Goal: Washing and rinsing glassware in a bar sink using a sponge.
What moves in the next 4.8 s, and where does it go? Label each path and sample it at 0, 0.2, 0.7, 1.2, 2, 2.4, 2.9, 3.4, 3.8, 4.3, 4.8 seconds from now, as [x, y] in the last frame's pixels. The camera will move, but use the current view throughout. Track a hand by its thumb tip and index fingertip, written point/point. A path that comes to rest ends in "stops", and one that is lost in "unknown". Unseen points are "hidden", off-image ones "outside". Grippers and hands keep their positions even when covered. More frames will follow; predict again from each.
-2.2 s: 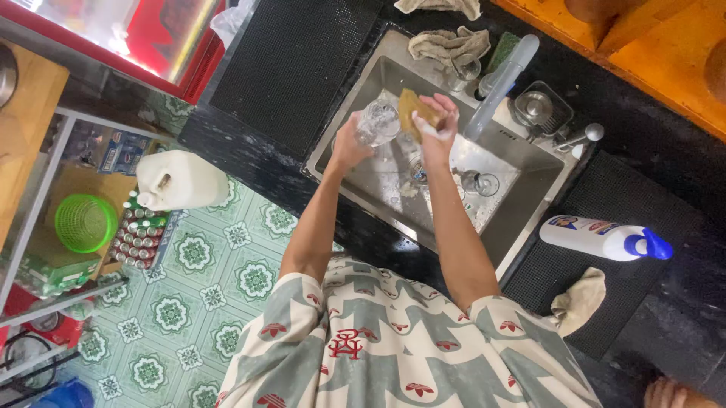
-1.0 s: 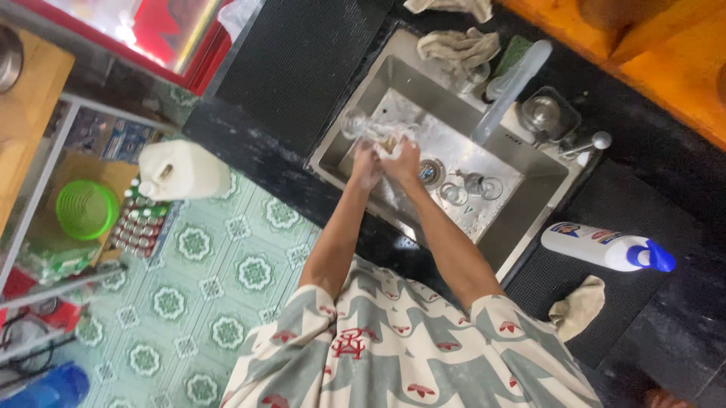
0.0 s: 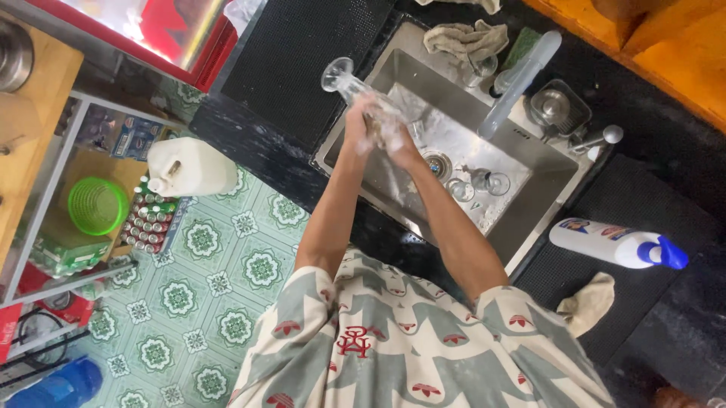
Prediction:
tall footed clear glass: [361, 95] [359, 98] [381, 107] [385, 113] [377, 106] [371, 109] [365, 106] [373, 107] [366, 108] [368, 113] [371, 121]
yellow and green sponge: [379, 127] [379, 136] [390, 133] [428, 133] [392, 128] [415, 134] [405, 126] [393, 125] [411, 127] [397, 124] [386, 136]
left hand: [370, 99]/[375, 95] [357, 94]/[368, 92] [382, 95]/[393, 100] [391, 115]/[403, 109] [391, 105]/[394, 110] [380, 109]/[392, 108] [366, 89]/[384, 91] [382, 97]/[390, 102] [369, 101]/[380, 100] [355, 89]/[375, 89] [368, 101]/[383, 108]
right hand: [379, 121]/[370, 111] [386, 130]/[378, 118] [374, 142]/[381, 119] [413, 116]/[418, 124] [383, 148]/[382, 128] [390, 127]/[400, 119] [390, 133]/[417, 113] [380, 144]/[379, 131] [389, 117]/[393, 117] [405, 138]/[406, 118] [385, 153]/[391, 114]

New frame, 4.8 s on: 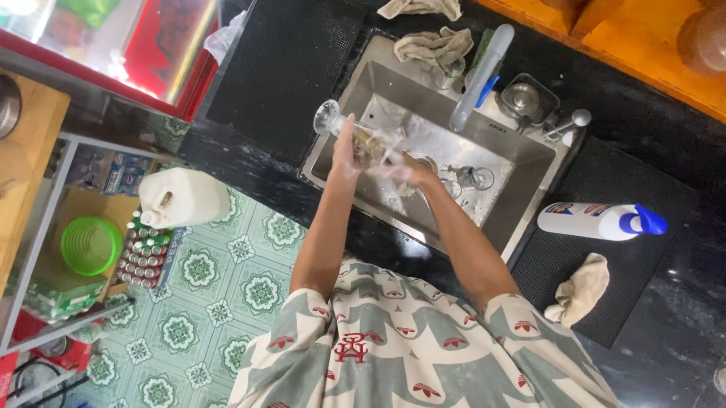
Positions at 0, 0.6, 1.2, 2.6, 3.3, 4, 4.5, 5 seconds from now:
tall footed clear glass: [354, 135] [367, 140] [364, 134] [380, 131] [355, 138] [340, 142] stops
yellow and green sponge: [370, 148] [400, 151] [393, 141] [416, 135] [377, 153] [382, 129] [407, 98] [390, 128]
small clear drinking glass: [449, 74] [449, 74] [449, 74] [449, 74] [449, 74] [449, 74] [422, 76] [397, 103]
metal spoon: hidden hidden hidden hidden hidden hidden [413, 72] [417, 95]
left hand: [350, 116]/[365, 121] [364, 123]/[378, 125] [361, 120]/[373, 114] [391, 145]/[389, 122] [348, 128]/[368, 131] [349, 107]/[343, 107] [400, 108]/[400, 97] [385, 110]/[393, 82]
right hand: [370, 164]/[372, 127] [381, 140]/[384, 133] [388, 139]/[389, 132] [421, 122]/[422, 121] [353, 157]/[377, 123] [375, 133]/[378, 119] [399, 102]/[403, 91] [394, 130]/[388, 115]

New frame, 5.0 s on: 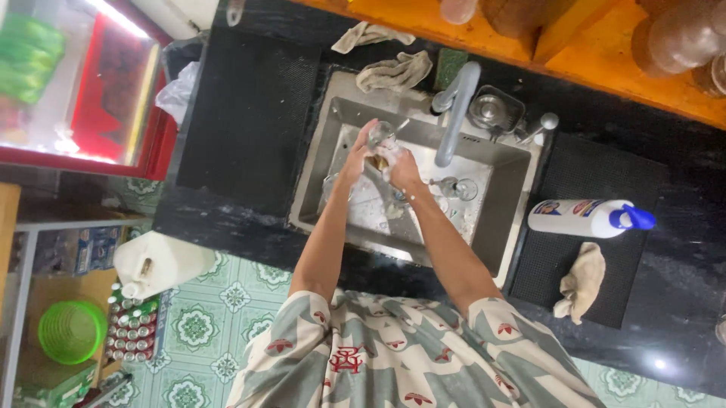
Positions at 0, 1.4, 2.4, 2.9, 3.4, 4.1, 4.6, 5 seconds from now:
yellow and green sponge: [379, 163] [403, 181] [389, 187] [401, 189] [395, 199] [363, 158] [360, 176] [361, 163]
small clear drinking glass: [381, 137] [358, 176] [368, 175] [382, 193] [365, 176] [353, 204] [346, 211] [350, 212]
metal spoon: [399, 128] hidden hidden hidden [357, 155] [366, 176] [365, 192] [371, 190]
left hand: [371, 147]/[374, 120] [365, 174]/[363, 152] [359, 152]/[388, 160] [389, 175]/[406, 169] [366, 157]/[372, 159] [369, 183]/[370, 187] [366, 189]/[365, 195] [371, 187]/[373, 187]
right hand: [383, 164]/[374, 151] [416, 159]/[409, 159] [402, 167]/[399, 161] [413, 171]/[410, 166] [391, 181]/[392, 168] [375, 143]/[374, 142] [367, 162]/[354, 154] [357, 158]/[354, 159]

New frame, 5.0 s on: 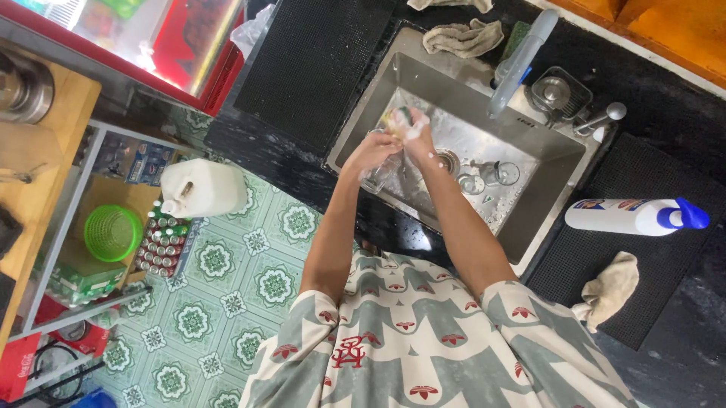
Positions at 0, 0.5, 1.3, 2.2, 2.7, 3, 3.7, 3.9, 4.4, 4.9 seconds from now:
yellow and green sponge: [397, 119] [410, 112] [386, 117] [387, 119] [402, 138] [406, 139] [412, 141] [409, 153] [387, 161] [400, 135]
small clear drinking glass: [375, 173] [374, 172] [376, 174] [378, 173] [377, 159] [377, 156] [367, 147] [356, 141] [363, 135] [374, 123]
metal spoon: [402, 150] [401, 136] [392, 145] [391, 130] [390, 121] [395, 123] [390, 125] [392, 135] [382, 143] hidden
left hand: [402, 146]/[405, 148] [393, 140]/[394, 144] [385, 137]/[384, 141] [383, 135]/[380, 143] [388, 119]/[396, 124] [394, 121]/[397, 120] [373, 111]/[376, 114] [357, 96]/[360, 102] [374, 106]/[375, 103] [388, 93]/[389, 93]
right hand: [395, 113]/[392, 113] [407, 107]/[406, 98] [394, 104]/[390, 102] [390, 111]/[385, 111] [394, 129]/[392, 124] [400, 131]/[398, 126] [404, 138]/[403, 135] [399, 148]/[406, 140] [370, 156]/[381, 142] [403, 127]/[410, 121]

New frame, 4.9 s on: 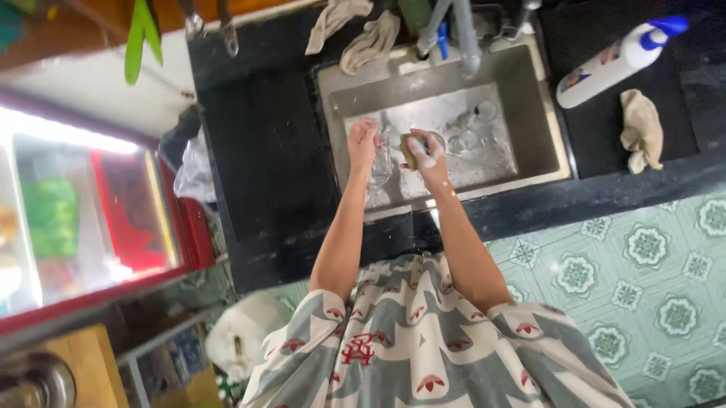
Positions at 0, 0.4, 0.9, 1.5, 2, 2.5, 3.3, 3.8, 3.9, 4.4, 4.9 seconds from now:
yellow and green sponge: [411, 148] [454, 136] [492, 133] [458, 127] [501, 130] [481, 123] [472, 135] [490, 135] [490, 134] [508, 138] [461, 133]
small clear drinking glass: [380, 154] [434, 116] [476, 116] [446, 111] [461, 123] [453, 128] [461, 138] [475, 124] [474, 124] [486, 127] [449, 126]
left hand: [376, 123]/[376, 123] [447, 126]/[433, 99] [481, 126]/[487, 115] [446, 104]/[447, 113] [450, 104]/[454, 115] [459, 102]/[454, 111] [466, 115]/[466, 121] [491, 121]/[477, 118] [489, 120]/[476, 118] [492, 137]/[485, 116] [457, 103]/[440, 122]
right hand: [410, 140]/[410, 132] [438, 140]/[452, 117] [508, 129]/[509, 117] [434, 126]/[469, 114] [504, 133]/[521, 120] [478, 134]/[483, 118] [452, 137]/[485, 128] [473, 136]/[479, 122] [473, 134]/[478, 121] [517, 121]/[507, 131] [444, 142]/[455, 121]

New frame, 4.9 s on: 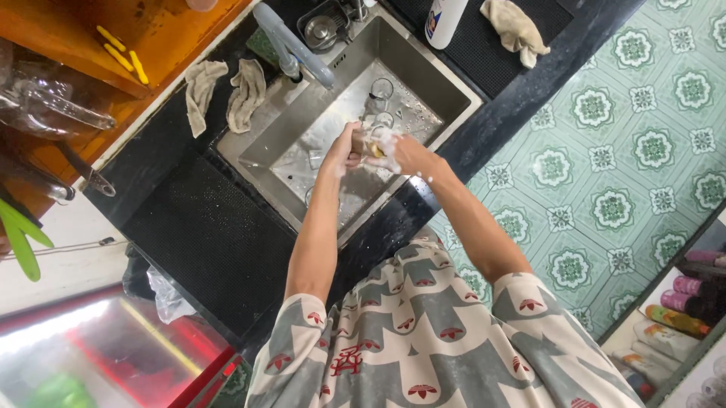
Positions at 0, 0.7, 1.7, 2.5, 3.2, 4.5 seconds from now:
yellow and green sponge: [375, 146] [391, 131] [386, 132] [359, 147] [355, 162] [337, 106]
small clear drinking glass: [364, 143] [375, 129] [374, 134] [345, 164] [355, 174] [334, 153]
blue faucet handle: [306, 65] [306, 65] [306, 65] [306, 65] [306, 65] [304, 82]
left hand: [357, 122]/[355, 145] [356, 112]/[368, 118] [361, 117]/[365, 126] [325, 166]/[337, 162] [338, 179]/[345, 180] [314, 164]/[324, 144]
right hand: [367, 164]/[364, 139] [385, 128]/[381, 121] [380, 148]/[369, 138] [359, 160]/[345, 145] [351, 179]/[348, 167] [314, 101]/[300, 86]

